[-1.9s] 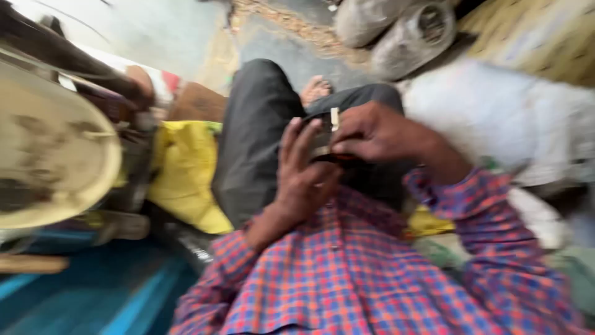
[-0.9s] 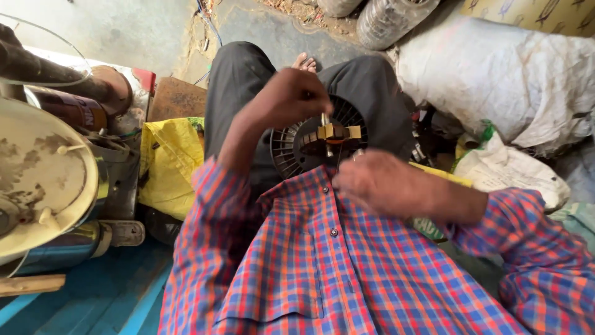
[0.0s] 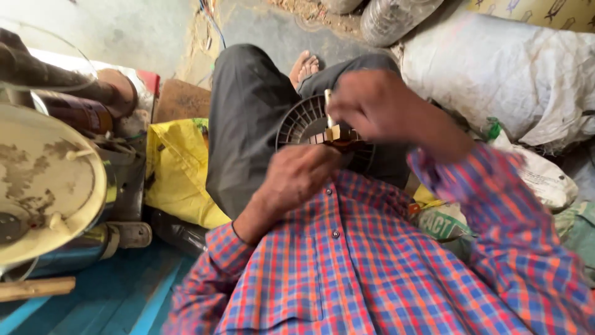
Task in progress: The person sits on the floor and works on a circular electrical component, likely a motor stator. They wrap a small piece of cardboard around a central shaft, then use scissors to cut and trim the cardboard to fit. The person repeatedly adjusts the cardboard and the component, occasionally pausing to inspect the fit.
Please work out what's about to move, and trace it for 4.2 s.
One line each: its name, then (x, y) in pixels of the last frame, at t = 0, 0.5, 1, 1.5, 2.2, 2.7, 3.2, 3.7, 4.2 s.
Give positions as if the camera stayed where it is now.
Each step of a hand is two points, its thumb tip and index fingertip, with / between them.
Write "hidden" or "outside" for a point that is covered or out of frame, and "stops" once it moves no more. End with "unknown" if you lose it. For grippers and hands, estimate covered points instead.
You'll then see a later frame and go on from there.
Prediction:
round metal motor stator with central shaft and cardboard inserts: (335, 139) (334, 131) (332, 126) (341, 126) (344, 130) (338, 131) (336, 123) (327, 127) (334, 130)
left hand: (343, 172)/(346, 163) (327, 100)/(329, 97) (335, 104)/(330, 99) (355, 80)/(346, 74) (327, 138)/(330, 100) (340, 149)/(336, 121) (328, 118)/(328, 113) (337, 105)/(331, 97) (346, 92)/(335, 88)
right hand: (336, 113)/(347, 109) (342, 183)/(359, 179) (355, 157)/(364, 157) (372, 72)/(380, 64) (338, 97)/(343, 89) (340, 89)/(347, 88) (342, 177)/(357, 179) (358, 137)/(362, 140) (353, 74)/(359, 71)

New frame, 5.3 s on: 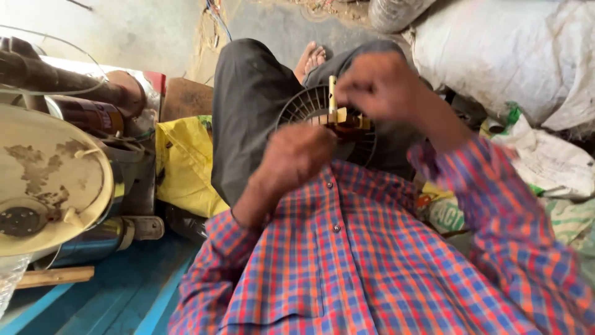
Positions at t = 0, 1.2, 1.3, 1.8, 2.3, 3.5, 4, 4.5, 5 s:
round metal motor stator with central shaft and cardboard inserts: (337, 121) (333, 117) (335, 113) (324, 123) (323, 117) (329, 118) (327, 115) (316, 114) (328, 115)
left hand: (326, 146)/(330, 144) (321, 93)/(316, 88) (330, 147)/(339, 130) (333, 99)/(325, 93) (324, 94)/(314, 94) (323, 129)/(322, 124) (320, 86)/(319, 84) (341, 114)/(329, 78) (311, 67)/(305, 69)
right hand: (339, 98)/(342, 94) (343, 181)/(343, 172) (347, 152)/(350, 147) (351, 110)/(355, 107) (337, 72)/(340, 65) (335, 69)/(337, 62) (342, 182)/(342, 175) (354, 76)/(356, 67) (357, 53)/(361, 49)

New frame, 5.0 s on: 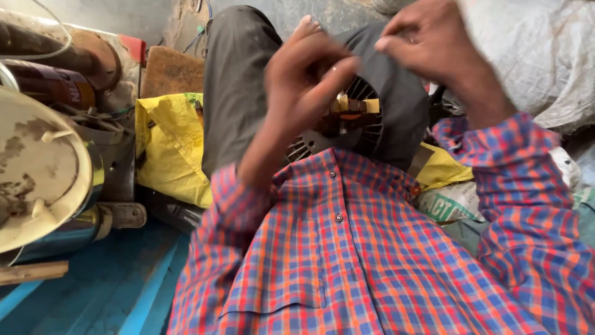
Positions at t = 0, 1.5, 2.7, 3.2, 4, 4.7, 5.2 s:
round metal motor stator with central shaft and cardboard inserts: (348, 108) (343, 119) (352, 113) (348, 116) (345, 109) stops
left hand: (335, 54)/(328, 56) (355, 88)/(346, 78) (359, 60)/(351, 54) (346, 133)/(341, 132) (358, 73)/(348, 69) (352, 57)/(341, 56) (337, 109)/(333, 105)
right hand: (380, 43)/(384, 38) (377, 112)/(377, 108) (383, 45)/(389, 38) (350, 91)/(355, 83) (370, 48)/(378, 41) (384, 30)/(388, 25) (363, 56)/(364, 48)

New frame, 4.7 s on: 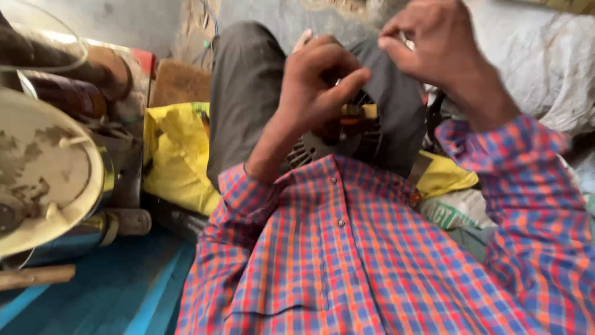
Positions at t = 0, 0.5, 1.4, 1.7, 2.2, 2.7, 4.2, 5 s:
round metal motor stator with central shaft and cardboard inserts: (349, 114) (346, 116) (345, 123) (344, 117) (348, 125) (349, 118) (356, 125) (352, 130)
left hand: (355, 69)/(344, 67) (341, 118)/(336, 115) (358, 99)/(349, 91) (345, 141)/(336, 132) (352, 100)/(351, 94) (365, 96)/(355, 84) (356, 92)/(351, 86) (356, 164)/(359, 152)
right hand: (386, 43)/(390, 38) (366, 67)/(367, 60) (379, 79)/(386, 71) (365, 129)/(363, 129) (369, 173)/(369, 171) (386, 84)/(388, 77) (370, 177)/(371, 174) (354, 109)/(358, 103)

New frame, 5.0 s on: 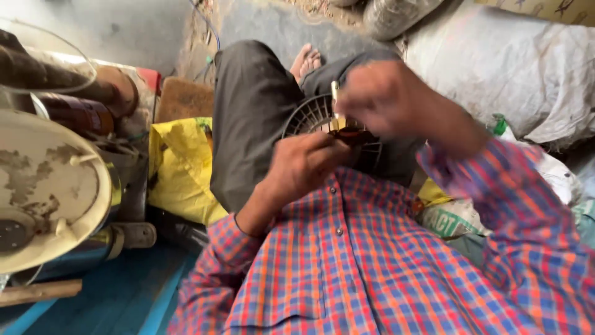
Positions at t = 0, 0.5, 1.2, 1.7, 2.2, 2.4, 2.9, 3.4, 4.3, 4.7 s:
round metal motor stator with central shaft and cardboard inserts: (342, 130) (347, 121) (349, 118) (331, 119) (343, 118) (346, 118) (330, 123) (322, 133) (340, 127) (347, 125)
left hand: (347, 163)/(350, 152) (342, 121)/(345, 113) (340, 106)/(336, 101) (334, 100)/(328, 92) (325, 118)/(318, 95) (330, 128)/(330, 114) (298, 115)/(300, 104) (308, 113)/(318, 102) (315, 143)/(321, 124) (339, 135)/(334, 97)
right hand: (343, 109)/(347, 102) (356, 164)/(359, 158) (358, 170)/(363, 166) (359, 157)/(358, 154) (356, 81)/(358, 78) (382, 60)/(378, 60) (356, 89)/(324, 93) (346, 92)/(322, 101) (357, 139)/(357, 116) (359, 140)/(359, 118)

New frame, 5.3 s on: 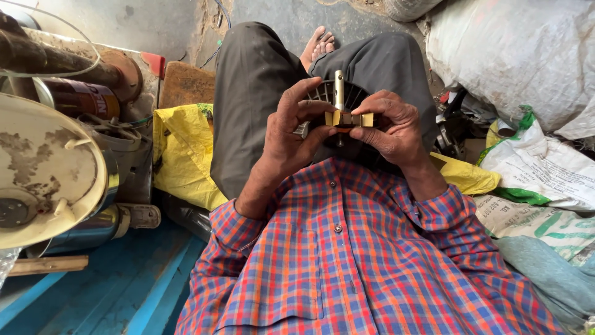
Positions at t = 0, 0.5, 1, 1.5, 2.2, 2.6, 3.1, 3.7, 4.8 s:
left hand: (337, 129)/(319, 80) (343, 136)/(334, 94) (342, 96)/(337, 87) (350, 120)/(350, 110) (338, 138)/(344, 129) (358, 101)/(351, 91) (345, 102)/(338, 101) (327, 110)/(326, 114) (341, 156)/(342, 154)
right hand: (353, 134)/(357, 116) (378, 121)/(363, 95) (359, 95)/(359, 89) (370, 169)/(375, 171) (353, 157)/(357, 151) (381, 98)/(385, 95) (366, 78)/(367, 73) (358, 74)/(356, 68) (355, 135)/(353, 134)

